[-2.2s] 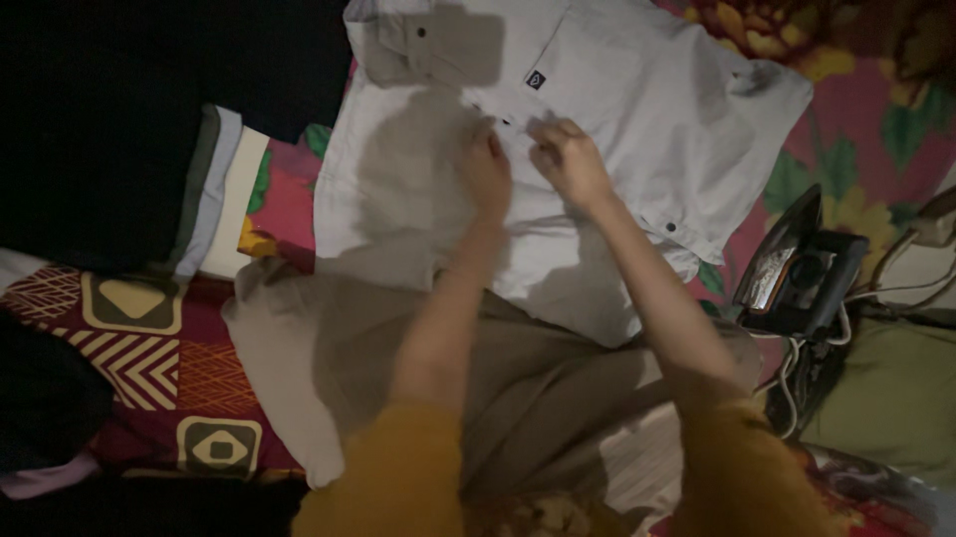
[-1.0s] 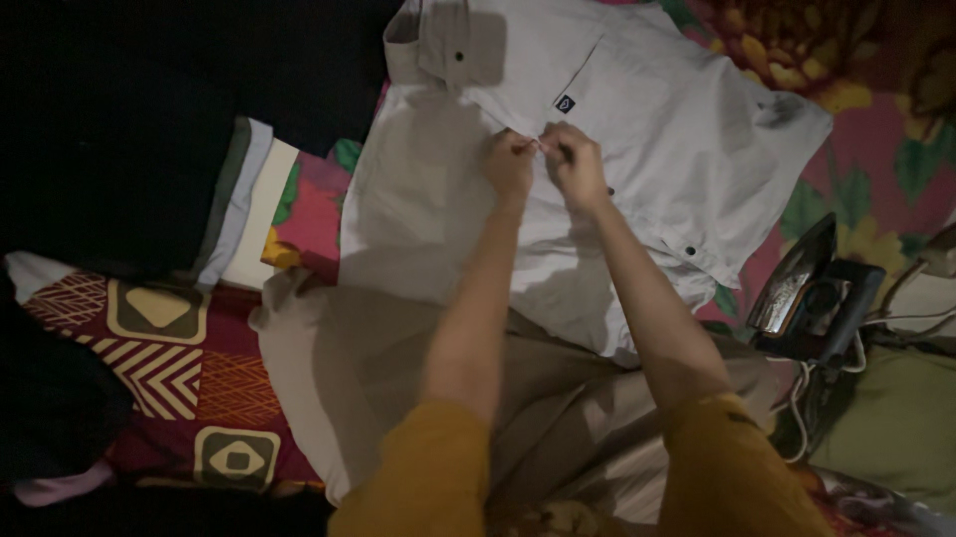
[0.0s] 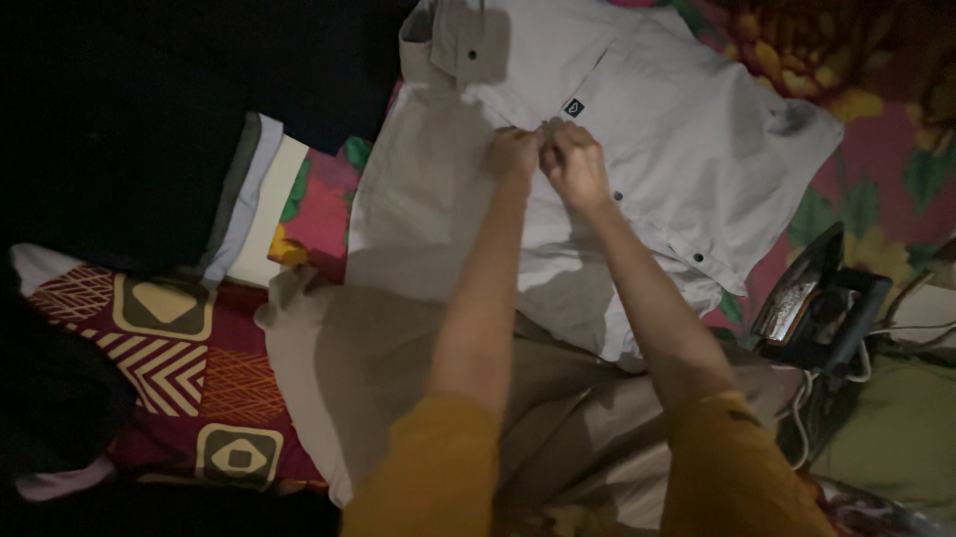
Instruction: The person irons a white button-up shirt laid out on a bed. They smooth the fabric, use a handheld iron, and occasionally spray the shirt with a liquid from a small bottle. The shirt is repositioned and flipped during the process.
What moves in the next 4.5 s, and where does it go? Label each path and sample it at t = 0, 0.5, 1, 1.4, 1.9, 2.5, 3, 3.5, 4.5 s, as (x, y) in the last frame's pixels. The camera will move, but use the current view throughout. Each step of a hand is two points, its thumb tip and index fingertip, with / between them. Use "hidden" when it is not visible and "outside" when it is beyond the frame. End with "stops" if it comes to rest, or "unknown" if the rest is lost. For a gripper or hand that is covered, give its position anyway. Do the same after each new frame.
white button-up shirt: (583, 176) (586, 175) (585, 172) (583, 177) (584, 179) (583, 178) (592, 175) (590, 179) (799, 164)
left hand: (542, 128)/(531, 139) (505, 126)/(506, 112) (507, 103)/(504, 97) (510, 105)/(504, 107) (506, 109)/(504, 111) (503, 101)/(501, 112) (498, 101)/(492, 110) (458, 144)/(412, 112) outside
right hand: (551, 149)/(551, 144) (525, 145)/(519, 115) (521, 102)/(517, 89) (520, 106)/(521, 108) (507, 114)/(519, 108) (523, 112)/(517, 103) (504, 116)/(500, 101) (620, 253)/(636, 222) (935, 279)/outside

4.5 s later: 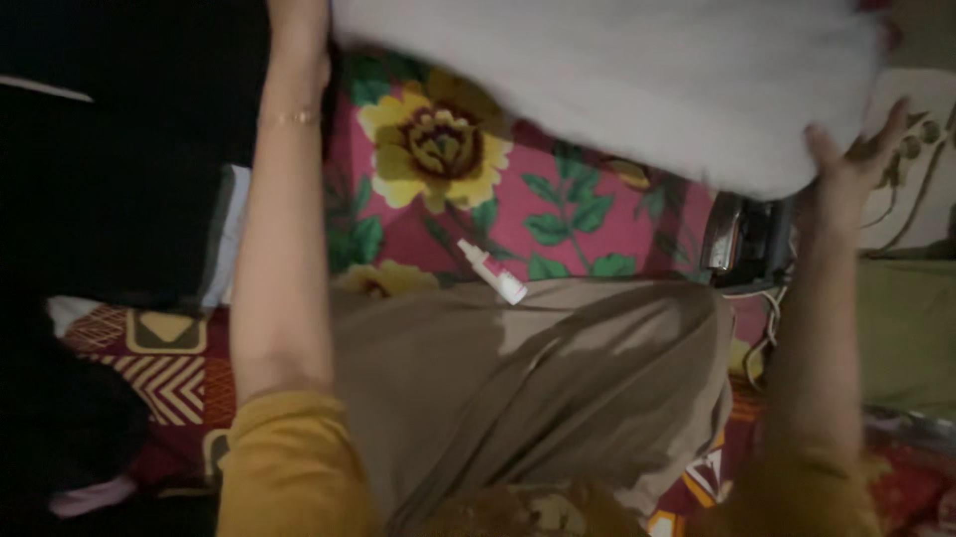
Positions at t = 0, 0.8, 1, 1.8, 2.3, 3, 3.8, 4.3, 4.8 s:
white button-up shirt: (627, 75) (571, 58) outside (547, 108) (565, 122) (573, 118) (556, 99) (555, 102) (570, 105)
dark corded clothes iron: (747, 239) (747, 239) (747, 239) (747, 239) (747, 239) (777, 240) (844, 254) stops
left hand: (350, 9)/(339, 2) outside outside (381, 210)/(370, 199) (453, 219)/(448, 204) (628, 281)/(649, 260) (676, 240)/(670, 233) (643, 231)/(643, 228) (697, 264)/(696, 252)
right hand: (797, 145)/(884, 102) (763, 43)/(760, 27) (894, 44)/outside (665, 236)/(695, 223) (653, 268)/(684, 230) (763, 265)/(786, 245) (778, 250)/(787, 230) (709, 226)/(720, 220) (734, 231)/(737, 226)

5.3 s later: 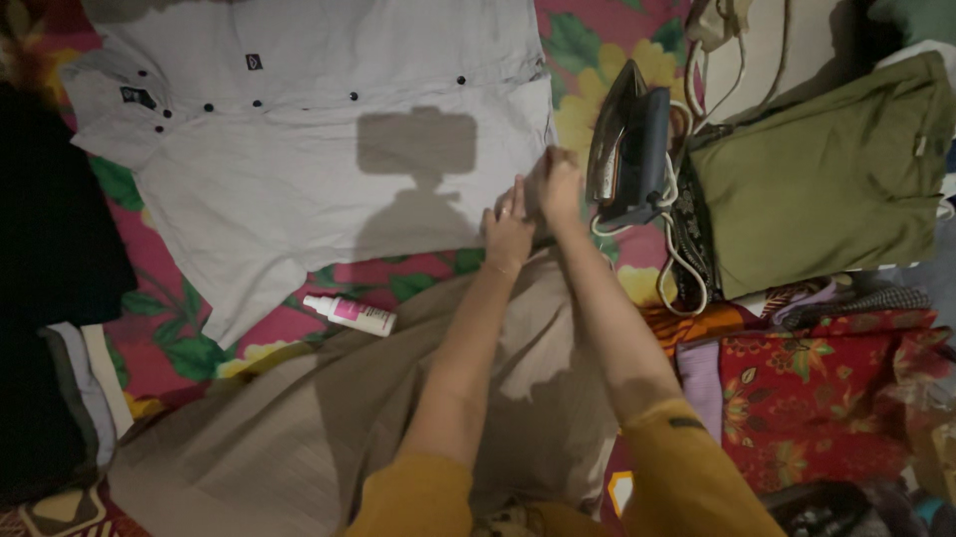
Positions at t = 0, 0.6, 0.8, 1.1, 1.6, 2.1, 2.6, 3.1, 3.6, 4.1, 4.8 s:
white button-up shirt: (318, 115) (321, 119) (328, 133) stops
dark corded clothes iron: (630, 149) (630, 149) (630, 149) (632, 157) (515, 181) (510, 197) (566, 152) (576, 159) (584, 139) (482, 197) (530, 167)
left hand: (531, 232)/(528, 237) (538, 232)/(540, 218) (534, 239)/(543, 223) (530, 236)/(530, 201) (344, 257)/(294, 222) (347, 272)/(279, 230) (342, 268)/(268, 229) (334, 268)/(263, 228) stops
right hand: (545, 162)/(548, 148) (564, 143)/(571, 138) (564, 152)/(572, 125) (631, 124)/(676, 103) (491, 191)/(523, 156) (495, 173)/(530, 146) (562, 104)/(602, 93) (571, 120)/(620, 95) (582, 105)/(627, 87) (476, 202)/(494, 164) (524, 132)/(556, 126)

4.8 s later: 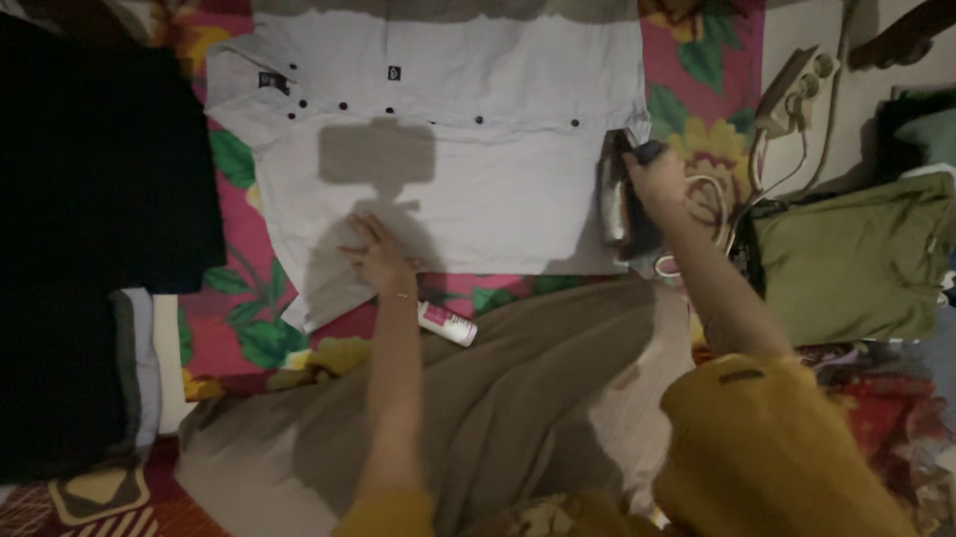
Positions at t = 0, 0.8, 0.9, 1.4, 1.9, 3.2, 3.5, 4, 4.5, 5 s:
dark corded clothes iron: (632, 194) (617, 189) (597, 212) (537, 176) (561, 212) (385, 180) (332, 165) (475, 233) (432, 238) (296, 212)
left hand: (417, 267)/(362, 213) (419, 265)/(364, 215) (418, 265)/(363, 214) (416, 266)/(360, 214) (415, 265)/(360, 212) (325, 318)/(262, 291) (330, 310)/(271, 286) (327, 307)/(264, 281) stops
right hand: (624, 162)/(650, 161) (596, 170)/(629, 152) (582, 209)/(603, 179) (520, 175)/(541, 142) (543, 221)/(551, 179) (358, 197)/(371, 167) (300, 165)/(317, 135) (454, 236)/(469, 206) (413, 256)/(424, 219) (267, 206)/(288, 182)

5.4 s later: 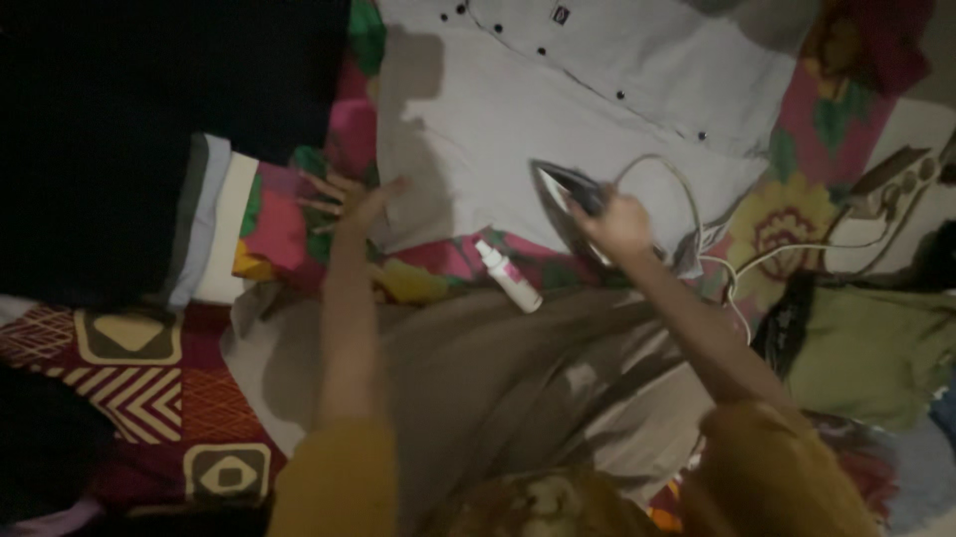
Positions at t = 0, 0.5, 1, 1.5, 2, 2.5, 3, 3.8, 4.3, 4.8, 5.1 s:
dark corded clothes iron: (586, 213) (634, 191) (573, 131) (526, 185) (474, 137) (671, 219) (490, 149) (576, 144) (669, 195) (667, 216) (690, 202)
left hand: (408, 188)/(324, 168) (413, 186)/(318, 157) (416, 184)/(322, 160) (419, 184)/(326, 154) (420, 195)/(324, 154) (418, 192)/(322, 154) (425, 198)/(331, 152) stops
right hand: (568, 200)/(600, 191) (623, 169)/(649, 163) (568, 86)/(601, 91) (504, 181)/(533, 153) (455, 123)/(483, 104) (666, 193)/(685, 197) (462, 154)/(486, 120) (558, 122)/(584, 112) (665, 156)/(687, 160) (669, 184)/(692, 189) (703, 162)/(725, 177)

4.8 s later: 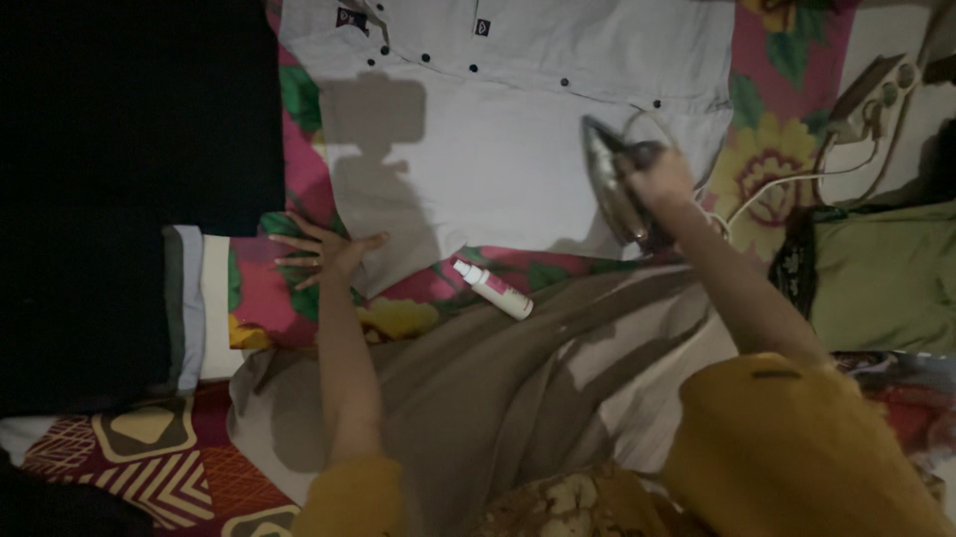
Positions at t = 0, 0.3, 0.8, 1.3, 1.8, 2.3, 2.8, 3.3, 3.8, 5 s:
dark corded clothes iron: (629, 186) (650, 167) (680, 179) (654, 196) (510, 242) (664, 207) (468, 146) (390, 102) (608, 146) (384, 144)
right hand: (622, 155)/(648, 154) (652, 125)/(678, 134) (680, 149)/(719, 142) (642, 177)/(665, 172) (476, 263)/(494, 234) (650, 180)/(670, 178) (438, 153)/(447, 120) (353, 93)/(377, 68) (592, 121)/(608, 116) (353, 161)/(363, 131)

